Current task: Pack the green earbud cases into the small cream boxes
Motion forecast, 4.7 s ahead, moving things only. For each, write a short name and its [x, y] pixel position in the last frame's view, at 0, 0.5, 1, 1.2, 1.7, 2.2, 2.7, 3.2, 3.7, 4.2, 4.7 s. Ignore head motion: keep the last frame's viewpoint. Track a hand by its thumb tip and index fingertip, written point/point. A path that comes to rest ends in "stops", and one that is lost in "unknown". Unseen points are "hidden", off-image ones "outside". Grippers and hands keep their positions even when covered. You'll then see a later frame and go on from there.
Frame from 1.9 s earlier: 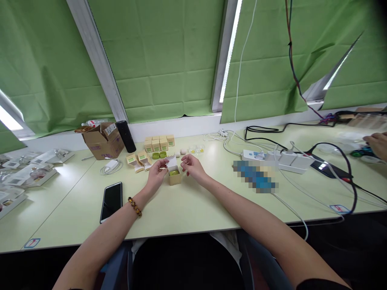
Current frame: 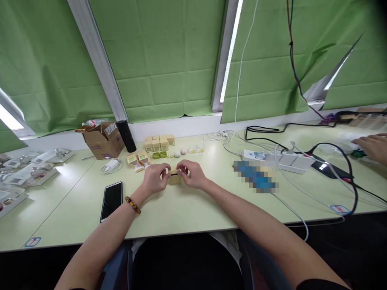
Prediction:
small cream box: [175, 176] [175, 177] [175, 177] [175, 176] [174, 172] [174, 172] [175, 171] [174, 172] [172, 140] [172, 144] [173, 145]
left hand: [168, 175]/[170, 172] [168, 176]/[170, 174] [164, 179]/[170, 178] [162, 174]/[168, 170] [160, 174]/[164, 176] [162, 173]/[167, 176] stops
right hand: [180, 173]/[178, 171] [181, 175]/[179, 175] [181, 177]/[181, 178] [181, 178]/[179, 170] [185, 170]/[188, 170] [184, 171]/[186, 172] [180, 180]/[178, 162] [179, 174]/[176, 168] [178, 140]/[176, 135] [177, 146]/[174, 141] [178, 151]/[173, 147]

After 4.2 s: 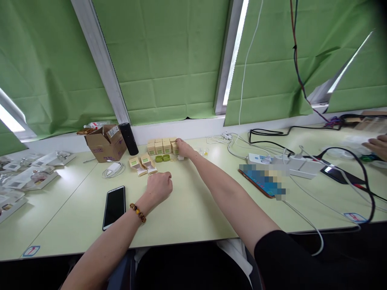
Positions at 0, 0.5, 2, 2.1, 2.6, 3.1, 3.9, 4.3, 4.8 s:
green earbud case: [166, 158] [166, 158] hidden hidden [173, 161] [178, 169] [182, 175] [176, 168] [178, 172]
left hand: [166, 180]/[169, 180] [167, 180]/[169, 180] [163, 160]/[164, 162] [164, 160]/[164, 162] [163, 171]/[166, 172] [172, 178]/[174, 177] [175, 178]/[177, 176] [170, 170]/[173, 170] [172, 171]/[176, 174]
right hand: [180, 149]/[177, 143] [181, 153]/[176, 149] [181, 182]/[179, 180] [181, 182]/[180, 181] [184, 174]/[183, 162] [177, 176]/[178, 165] [186, 171]/[178, 170] [183, 174]/[178, 167] [180, 179]/[178, 169]

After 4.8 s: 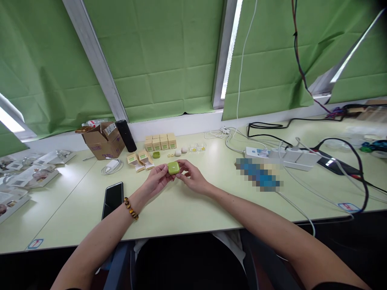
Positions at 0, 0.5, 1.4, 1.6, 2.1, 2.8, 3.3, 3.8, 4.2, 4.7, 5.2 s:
green earbud case: [174, 168] [176, 172] [160, 164] [160, 164] [161, 165] [167, 166] [171, 167] [174, 168] [174, 169] [174, 170] [173, 166]
small gold metal fitting: hidden hidden hidden hidden [173, 157] [179, 164] [175, 165] [175, 167] [175, 167] stops
left hand: [169, 166]/[173, 169] [172, 171]/[176, 168] [155, 162]/[158, 160] [156, 162]/[159, 159] [157, 162]/[160, 160] [163, 165]/[164, 159] [170, 171]/[170, 160] [172, 173]/[172, 161] [174, 175]/[173, 163] [174, 177]/[175, 164] [171, 172]/[170, 160]
right hand: [176, 174]/[175, 164] [175, 177]/[174, 168] [175, 155]/[173, 154] [174, 155]/[171, 154] [172, 155]/[174, 157] [179, 165]/[180, 163] [177, 167]/[176, 166] [178, 167]/[175, 167] [179, 168]/[176, 169] [177, 169]/[177, 172] [180, 169]/[178, 163]

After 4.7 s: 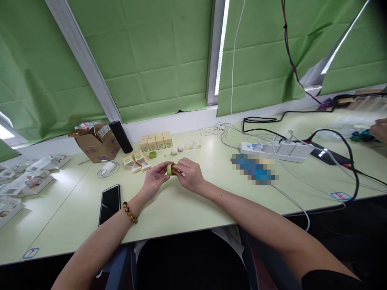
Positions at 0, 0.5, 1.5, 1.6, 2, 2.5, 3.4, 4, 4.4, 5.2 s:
green earbud case: [171, 169] [169, 165] [172, 167] [172, 168] [172, 166] [173, 164] [169, 168] [169, 168] [165, 162] [158, 162]
small gold metal fitting: [170, 166] [169, 165] [167, 167] [167, 167] [167, 166] hidden hidden hidden [165, 163] [155, 164]
left hand: [171, 177]/[171, 163] [167, 171]/[166, 159] [168, 169]/[167, 170] [168, 169]/[168, 171] [165, 167]/[164, 170] [167, 172]/[164, 160] [168, 174]/[167, 161] [168, 173]/[167, 161] [162, 167]/[163, 158] [164, 166]/[158, 157]
right hand: [174, 168]/[173, 171] [176, 168]/[173, 163] [172, 173]/[171, 162] [172, 174]/[170, 163] [172, 171]/[172, 160] [173, 169]/[170, 157] [174, 173]/[167, 169] [175, 172]/[168, 171] [173, 174]/[175, 156] [183, 159]/[182, 151]

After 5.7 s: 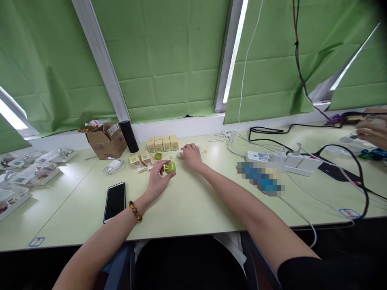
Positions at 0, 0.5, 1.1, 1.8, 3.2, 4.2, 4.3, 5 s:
white rounded earbud insert: [182, 152] [178, 151] [186, 159] [188, 162] [182, 165] [181, 168] stops
right hand: [184, 157]/[182, 151] [180, 154]/[178, 150] [190, 159]/[184, 157] [186, 167]/[192, 158] [182, 168]/[183, 162] [180, 168]/[179, 166] [179, 169]/[179, 166] [178, 172]/[182, 169]

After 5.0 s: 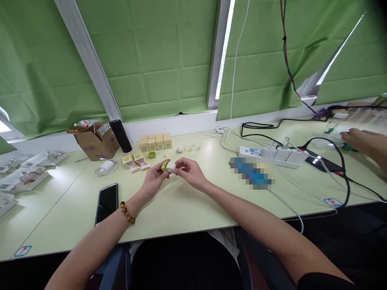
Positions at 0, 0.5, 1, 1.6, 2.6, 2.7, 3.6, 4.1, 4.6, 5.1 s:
green earbud case: [165, 165] [168, 171] [167, 169] [165, 169] [166, 169] [166, 169] [165, 166] [167, 169] [170, 169] [173, 170]
left hand: [169, 171]/[169, 160] [169, 172]/[175, 173] [171, 172]/[175, 164] [168, 171]/[171, 163] [171, 171]/[174, 168] [171, 171]/[173, 168] [162, 168]/[162, 157] [163, 170]/[162, 157] [167, 171]/[164, 160] [173, 176]/[166, 164]
right hand: [171, 171]/[175, 168] [173, 176]/[167, 168] [173, 174]/[167, 168] [172, 174]/[165, 168] [171, 175]/[166, 166] [171, 175]/[167, 165] [169, 177]/[171, 161] [170, 177]/[171, 162] [174, 171]/[172, 165] [179, 169]/[172, 166]

